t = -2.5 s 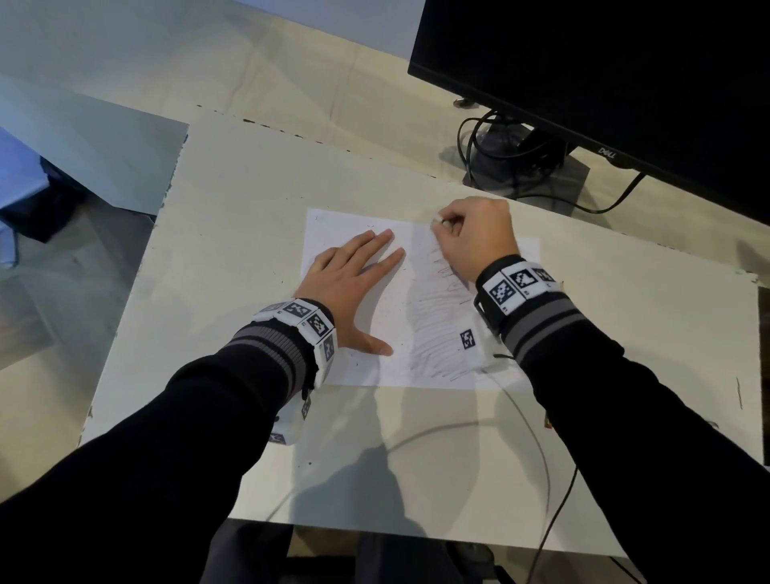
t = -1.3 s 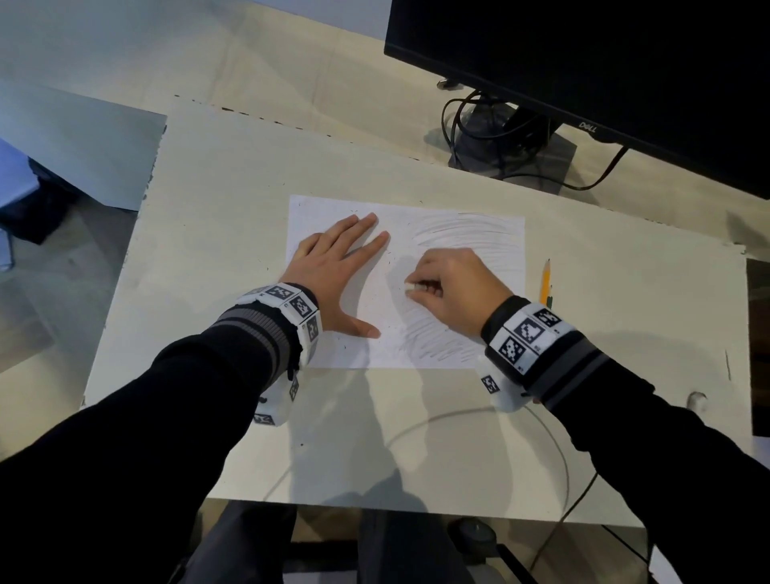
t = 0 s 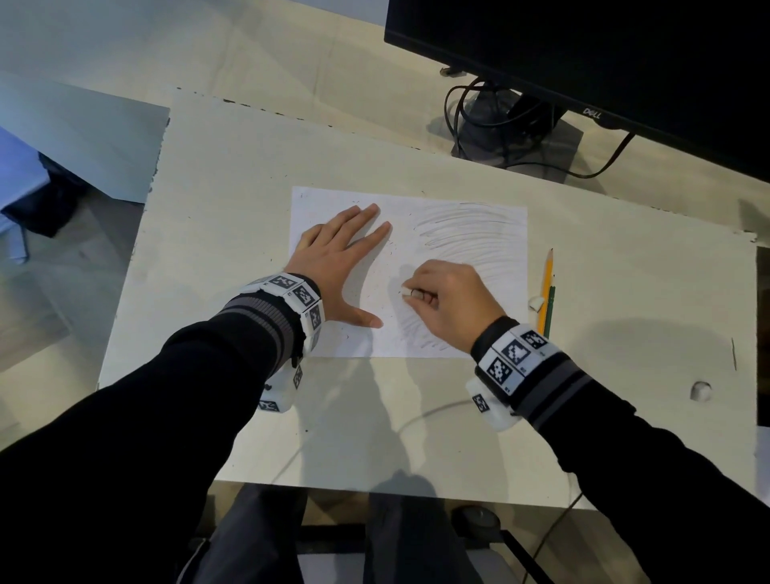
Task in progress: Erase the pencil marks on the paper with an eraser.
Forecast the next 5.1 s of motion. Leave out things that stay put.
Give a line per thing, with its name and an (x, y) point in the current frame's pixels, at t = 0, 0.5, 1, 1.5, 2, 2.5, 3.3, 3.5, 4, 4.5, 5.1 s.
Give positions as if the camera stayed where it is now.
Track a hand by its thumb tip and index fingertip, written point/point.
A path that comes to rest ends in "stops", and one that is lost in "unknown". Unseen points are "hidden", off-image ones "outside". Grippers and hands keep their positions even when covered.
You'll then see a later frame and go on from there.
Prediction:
small white eraser: (411, 293) (413, 290) (413, 322) (408, 322) (405, 322) (391, 351) (417, 323) (414, 336) (404, 349) (411, 335) (414, 311)
left hand: (381, 322)/(384, 221) (381, 323)/(384, 221) (381, 322)/(384, 221) (380, 323)/(383, 221) (380, 323)/(383, 221) (381, 323)/(384, 221) (396, 331)/(384, 220) (399, 332)/(384, 222) (402, 332)/(397, 247) (400, 331)/(387, 224) (399, 332)/(389, 224)
right hand: (410, 297)/(407, 292) (410, 293)/(409, 288) (412, 329)/(407, 321) (406, 327)/(402, 318) (400, 325)/(397, 317) (388, 357)/(385, 353) (414, 325)/(413, 318) (412, 336)/(411, 330) (402, 355)/(400, 349) (409, 341)/(407, 334) (414, 318)/(410, 310)

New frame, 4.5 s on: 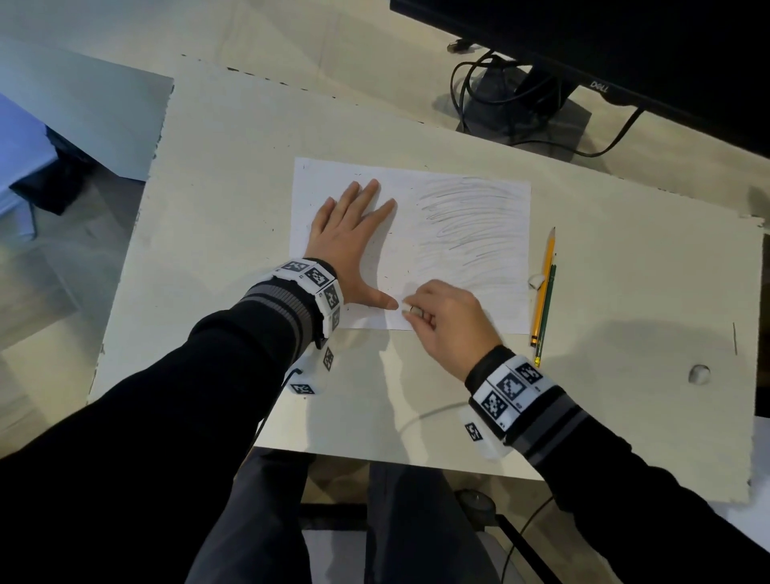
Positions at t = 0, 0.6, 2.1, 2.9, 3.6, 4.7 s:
small white eraser: (410, 308) (414, 284) (393, 263) (421, 214) (418, 199) (414, 187)
right hand: (408, 314)/(406, 307) (414, 292)/(410, 284) (390, 268)/(390, 267) (418, 217)/(415, 211) (416, 204)/(413, 200) (413, 189)/(411, 195)

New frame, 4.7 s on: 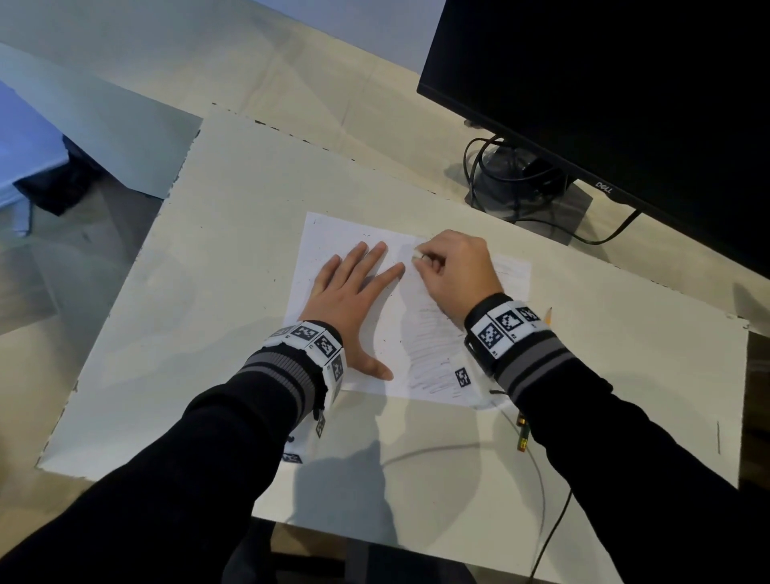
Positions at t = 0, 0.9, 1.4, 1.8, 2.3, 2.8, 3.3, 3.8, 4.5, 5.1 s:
small white eraser: (420, 255) (429, 276) (429, 274) (431, 275) (417, 281) (431, 276) (429, 301) (423, 308) (427, 313) (432, 317)
left hand: (391, 375)/(399, 259) (392, 376)/(399, 258) (404, 363)/(401, 259) (415, 350)/(401, 258) (415, 350)/(402, 258) (414, 349)/(403, 258) (412, 355)/(403, 258) (411, 357)/(402, 259) (410, 355)/(401, 259) (407, 374)/(410, 268)
right hand: (418, 257)/(416, 262) (429, 279)/(427, 276) (429, 280)/(428, 275) (431, 278)/(428, 275) (420, 284)/(415, 280) (431, 279)/(429, 277) (430, 303)/(426, 299) (424, 312)/(419, 308) (428, 317)/(424, 312) (430, 321)/(426, 316)

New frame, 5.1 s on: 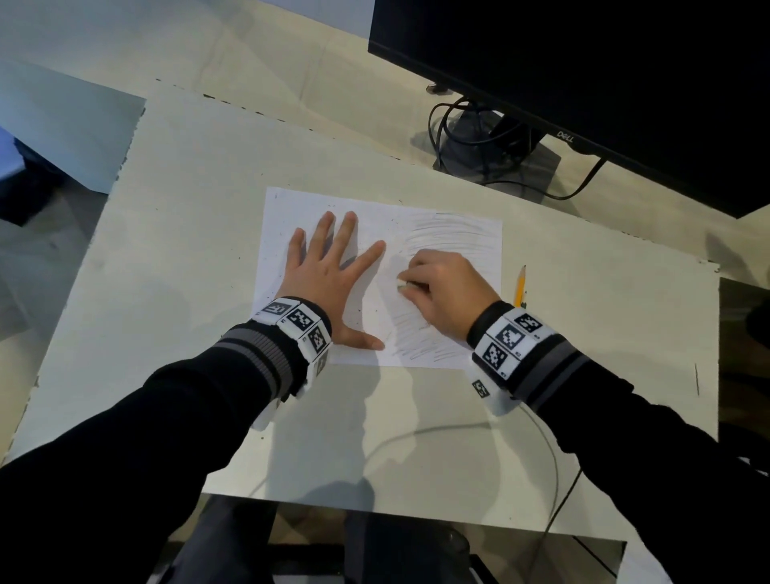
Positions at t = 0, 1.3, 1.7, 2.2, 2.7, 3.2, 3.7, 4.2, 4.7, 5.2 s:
small white eraser: (404, 283) (402, 299) (390, 316) (390, 334) (387, 347) (397, 325) (386, 348) (388, 365) (388, 359) (403, 319)
left hand: (384, 343)/(378, 235) (380, 345)/(379, 262) (373, 343)/(380, 261) (372, 338)/(381, 259) (373, 338)/(380, 260) (370, 340)/(380, 260) (369, 336)/(380, 260) (372, 339)/(381, 261) (374, 339)/(380, 261) (379, 329)/(380, 260)
right hand: (402, 286)/(398, 282) (400, 305)/(398, 298) (390, 320)/(386, 313) (391, 338)/(388, 328) (386, 360)/(381, 351) (398, 332)/(396, 321) (385, 352)/(384, 349) (387, 370)/(384, 365) (388, 364)/(384, 356) (403, 324)/(398, 314)

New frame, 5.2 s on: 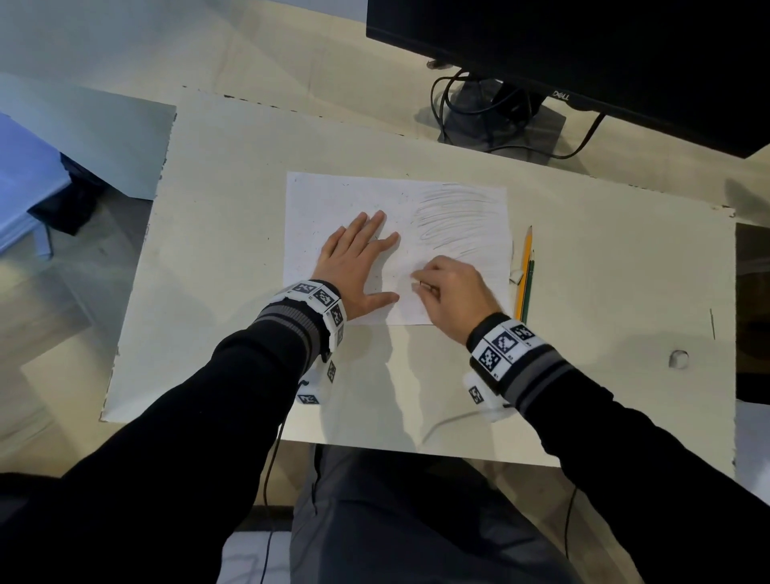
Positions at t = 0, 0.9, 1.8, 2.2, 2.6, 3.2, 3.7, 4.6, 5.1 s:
small white eraser: (417, 282) (423, 267) (429, 258) (412, 278) (430, 247) (434, 229) (416, 243) (413, 229) (407, 227)
left hand: (397, 294)/(393, 231) (396, 300)/(394, 230) (397, 301)/(396, 227) (398, 299)/(397, 226) (398, 299)/(397, 226) (397, 298)/(396, 225) (409, 288)/(389, 220) (413, 293)/(386, 219) (415, 290)/(383, 212)
right hand: (417, 286)/(412, 278) (424, 271)/(419, 268) (428, 261)/(425, 256) (411, 282)/(409, 277) (430, 250)/(426, 250) (435, 233)/(430, 232) (417, 248)/(413, 243) (412, 231)/(409, 229) (409, 229)/(405, 228)

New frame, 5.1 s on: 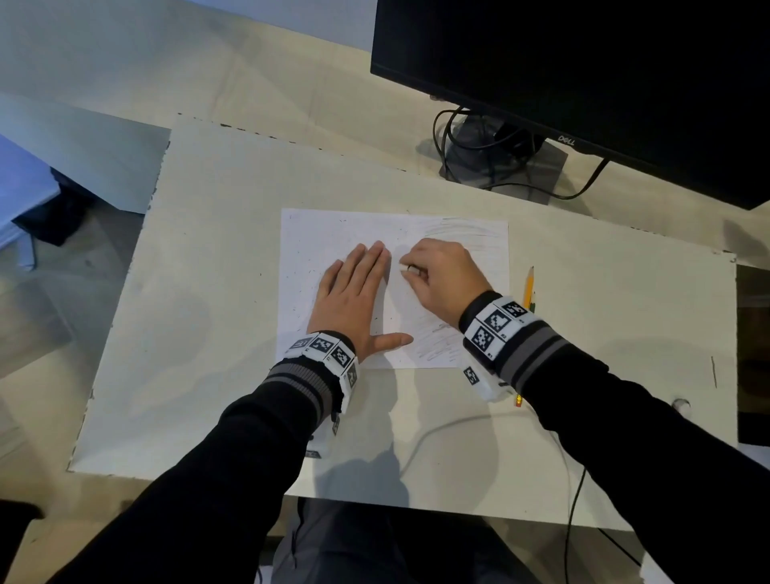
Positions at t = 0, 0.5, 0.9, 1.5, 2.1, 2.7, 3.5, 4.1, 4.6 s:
small white eraser: (405, 267) (422, 236) (424, 235) (420, 218) (419, 262) (420, 228) (424, 236) (422, 248) (426, 218)
left hand: (413, 333)/(382, 250) (412, 332)/(384, 247) (414, 336)/(386, 237) (412, 335)/(394, 227) (410, 334)/(395, 225) (410, 335)/(395, 226) (410, 336)/(395, 226) (409, 336)/(401, 226) (409, 337)/(401, 228)
right hand: (407, 269)/(404, 267) (420, 239)/(416, 237) (422, 238)/(418, 237) (418, 219)/(414, 218) (421, 266)/(414, 261) (418, 231)/(414, 228) (422, 238)/(417, 234) (422, 249)/(416, 244) (424, 219)/(421, 217)

